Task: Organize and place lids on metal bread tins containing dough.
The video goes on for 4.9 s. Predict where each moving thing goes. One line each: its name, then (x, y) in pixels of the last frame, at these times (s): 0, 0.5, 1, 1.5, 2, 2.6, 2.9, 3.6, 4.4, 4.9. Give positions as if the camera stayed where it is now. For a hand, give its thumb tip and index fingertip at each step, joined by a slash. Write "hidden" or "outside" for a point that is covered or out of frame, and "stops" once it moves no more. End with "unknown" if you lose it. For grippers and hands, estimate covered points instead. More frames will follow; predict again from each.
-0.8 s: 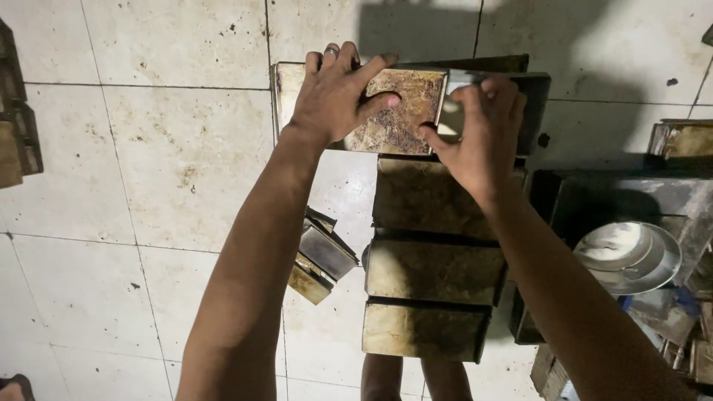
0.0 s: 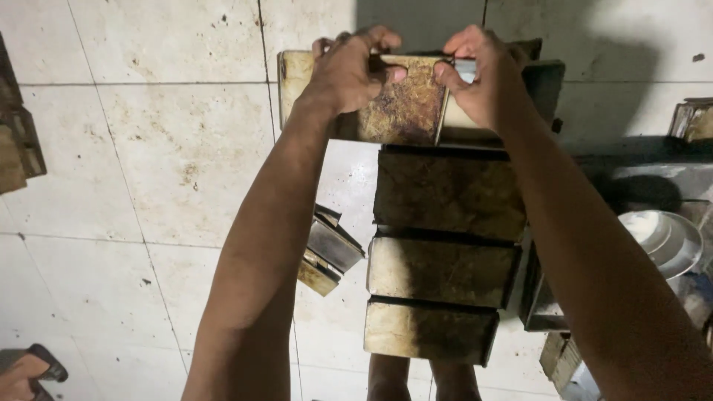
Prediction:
stained metal tin lid: (363, 98) (379, 99) (379, 101) (455, 79) (474, 126) (474, 126) (474, 126) (474, 126) (349, 130) outside
strap of four metal bread tins: (446, 226) (446, 226) (446, 226) (446, 226) (446, 226) (446, 226) (446, 226) (446, 226) (396, 261) (104, 3)
left hand: (402, 80)/(399, 40) (439, 124)/(439, 73) (299, 67)/(307, 57) (391, 61)/(360, 49) (472, 139)/(424, 86) (488, 233)/(500, 179) (493, 253)/(523, 209) (492, 187)/(500, 146) (367, 126)/(379, 110) unknown
right hand: (442, 70)/(454, 45) (541, 97)/(538, 97) (559, 108)/(549, 84) (587, 55)/(547, 33) (588, 328)/(569, 316) (529, 338)/(556, 346) (509, 337)/(541, 347) (515, 352)/(533, 360) (458, 393)/(466, 363) (372, 131)/(397, 109)

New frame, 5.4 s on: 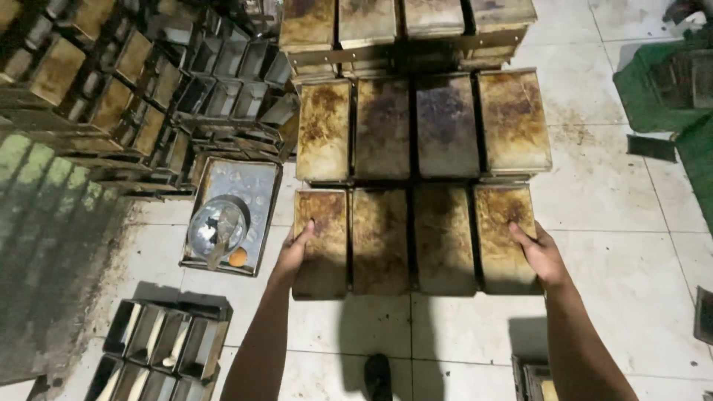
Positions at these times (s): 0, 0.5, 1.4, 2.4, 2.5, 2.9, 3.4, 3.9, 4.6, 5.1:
stained metal tin lid: (321, 243) (324, 231) (311, 216) (311, 216) (311, 216) (311, 216) (311, 216) hidden hidden hidden
strap of four metal bread tins: (412, 241) (413, 226) (375, 214) (375, 214) (375, 214) (375, 214) (375, 214) hidden hidden hidden
strap of four metal bread tins: outside outside outside outside outside outside (535, 270) (404, 247) (406, 258) (400, 254)
left hand: (317, 221)/(311, 228) (318, 211)/(299, 204) (574, 321)/(580, 285) (596, 365)/(568, 340) (599, 365)/(567, 341) (643, 362)/(612, 343) (440, 223)/(414, 206) (304, 257)/(287, 253) (308, 258)/(284, 253) (306, 260)/(280, 258)
right hand: (508, 222)/(516, 215) (507, 207)/(532, 200) outside outside outside outside (703, 342)/(670, 326) (504, 230)/(522, 245) (498, 227)/(521, 236) (518, 252)/(538, 247)

